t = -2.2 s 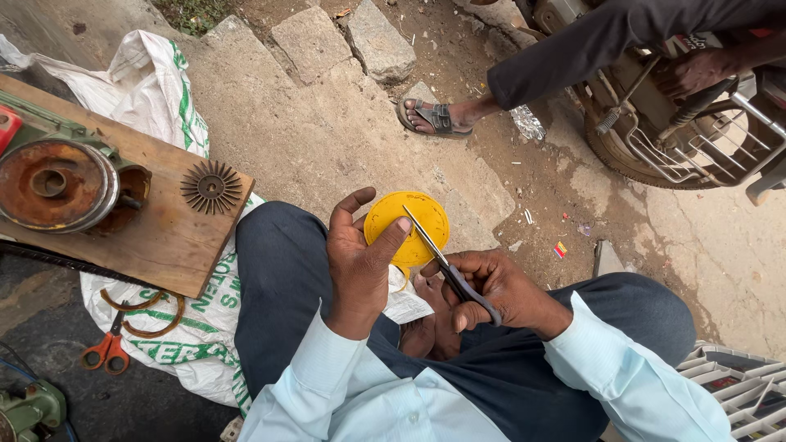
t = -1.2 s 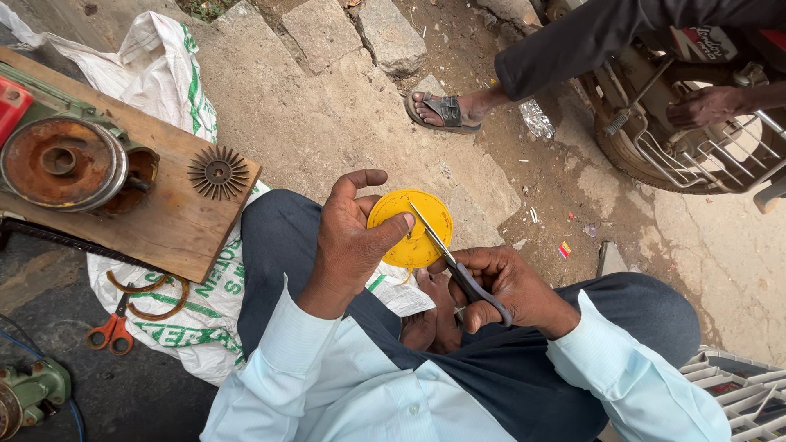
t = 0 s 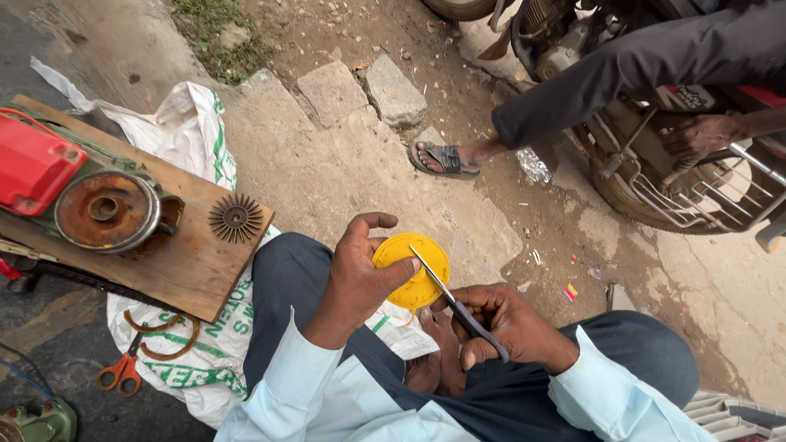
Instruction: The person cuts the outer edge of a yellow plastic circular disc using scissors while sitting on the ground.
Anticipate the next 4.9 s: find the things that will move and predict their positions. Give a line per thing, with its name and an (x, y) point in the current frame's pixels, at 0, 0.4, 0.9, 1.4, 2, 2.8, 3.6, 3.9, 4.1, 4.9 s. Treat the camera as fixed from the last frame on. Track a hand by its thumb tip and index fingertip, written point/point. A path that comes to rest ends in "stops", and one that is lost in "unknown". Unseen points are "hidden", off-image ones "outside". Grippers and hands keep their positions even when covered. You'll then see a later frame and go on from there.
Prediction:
yellow plastic disc: (411, 270) (407, 254) (408, 243) (406, 238) (408, 240) (408, 247) stops
dark-handled scissors: (459, 308) (456, 294) (455, 282) stops
left hand: (415, 260)/(397, 217) (407, 250)/(380, 214) (414, 236)/(382, 194) (406, 232)/(379, 200) (412, 234)/(381, 196) (413, 239)/(387, 199) (415, 238)/(392, 198) (416, 239)/(392, 198) (419, 249)/(399, 203) (419, 239)/(391, 202)
right hand: (467, 363)/(434, 310) (463, 350)/(431, 295) (462, 344)/(433, 285) (457, 337)/(432, 279) (461, 339)/(435, 280) (465, 341)/(435, 290) (471, 346)/(432, 285) (464, 347)/(433, 288) (467, 350)/(433, 290) (472, 346)/(435, 281)

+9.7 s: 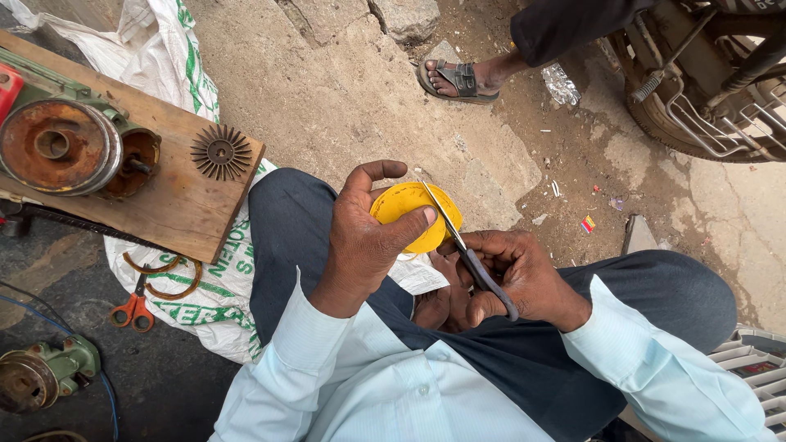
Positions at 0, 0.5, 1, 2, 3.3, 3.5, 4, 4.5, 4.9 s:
left hand: (429, 211)/(405, 168) (438, 217)/(416, 168) (441, 209)/(414, 165) (442, 207)/(416, 154) (440, 210)/(416, 154) (439, 212)/(420, 156) (441, 208)/(414, 160) (442, 209)/(415, 159) (443, 215)/(422, 162)
right hand: (475, 324)/(446, 249) (480, 320)/(451, 245) (483, 324)/(453, 247) (486, 323)/(455, 245) (489, 317)/(456, 241) (486, 322)/(453, 243) (490, 315)/(455, 238) (486, 312)/(455, 237) (483, 309)/(457, 236)

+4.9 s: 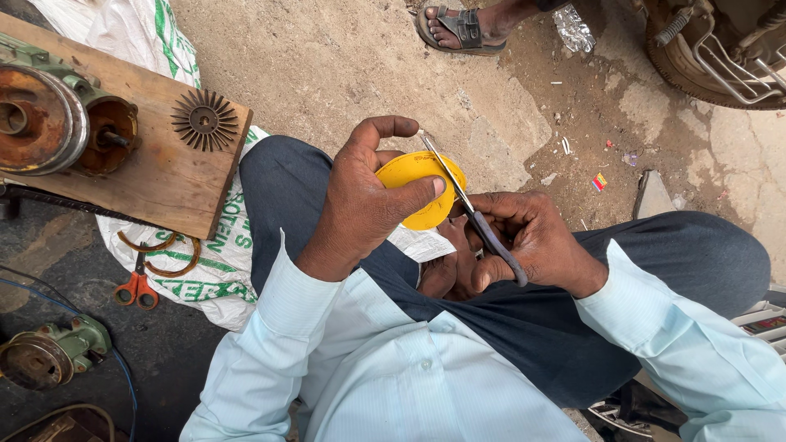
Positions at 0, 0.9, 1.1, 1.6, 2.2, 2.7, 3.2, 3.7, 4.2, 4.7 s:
left hand: (438, 187)/(413, 129) (430, 180)/(402, 129) (432, 184)/(409, 132) (432, 188)/(414, 135) (424, 185)/(411, 133) (423, 184)/(405, 131) (427, 185)/(413, 133) (414, 180)/(397, 135) (424, 180)/(401, 137) (424, 180)/(402, 134)
right hand: (483, 285)/(455, 208) (485, 289)/(452, 215) (484, 295)/(451, 214) (481, 296)/(451, 212) (481, 288)/(452, 211) (487, 295)/(446, 224) (483, 296)/(446, 218) stops

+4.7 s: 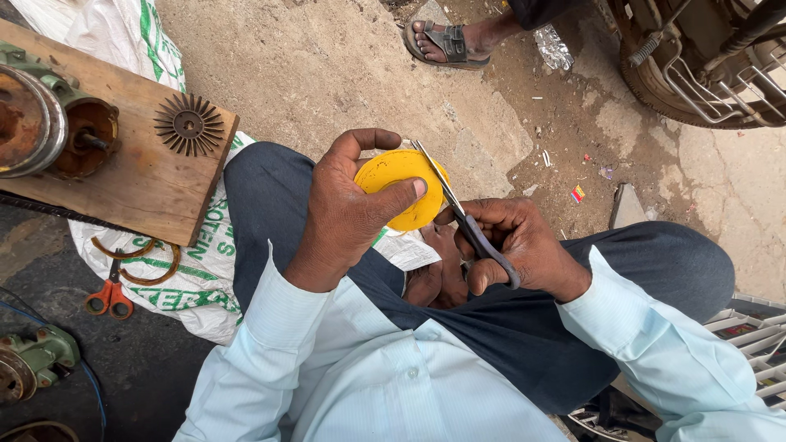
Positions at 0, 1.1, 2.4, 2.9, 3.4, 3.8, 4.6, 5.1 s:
left hand: (419, 185)/(398, 140) (412, 195)/(397, 149) (415, 186)/(399, 144) (421, 194)/(408, 147) (422, 197)/(414, 149) (413, 187)/(403, 147) (421, 187)/(403, 141) (427, 191)/(410, 144)

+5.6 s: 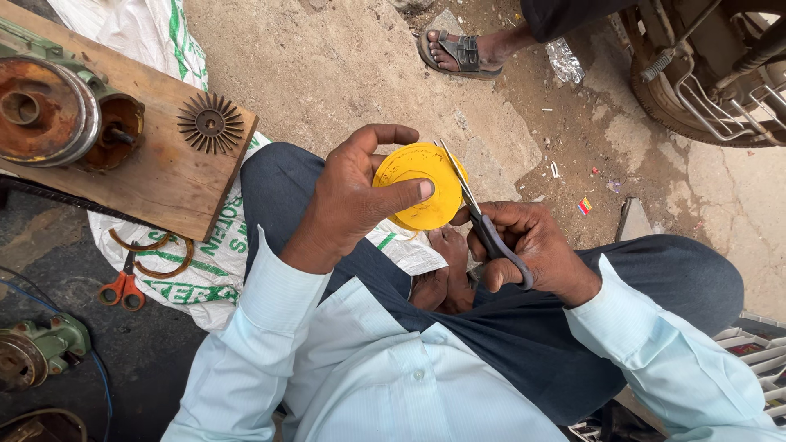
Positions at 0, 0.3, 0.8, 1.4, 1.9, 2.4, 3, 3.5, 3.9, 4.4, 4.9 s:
yellow plastic disc: (420, 187) (417, 188) (415, 189) (415, 193) (413, 197) stops
left hand: (425, 190)/(415, 142) (429, 183)/(408, 147) (433, 179)/(412, 146) (434, 184)/(414, 147) (434, 190)/(415, 148) (434, 194)/(419, 151) (441, 199)/(428, 152) (438, 201)/(426, 151) (434, 203)/(427, 153) (424, 183)/(407, 146) (429, 187)/(409, 142)
right hand: (492, 290)/(460, 220) (490, 291)/(457, 221) (483, 296)/(453, 222) stops

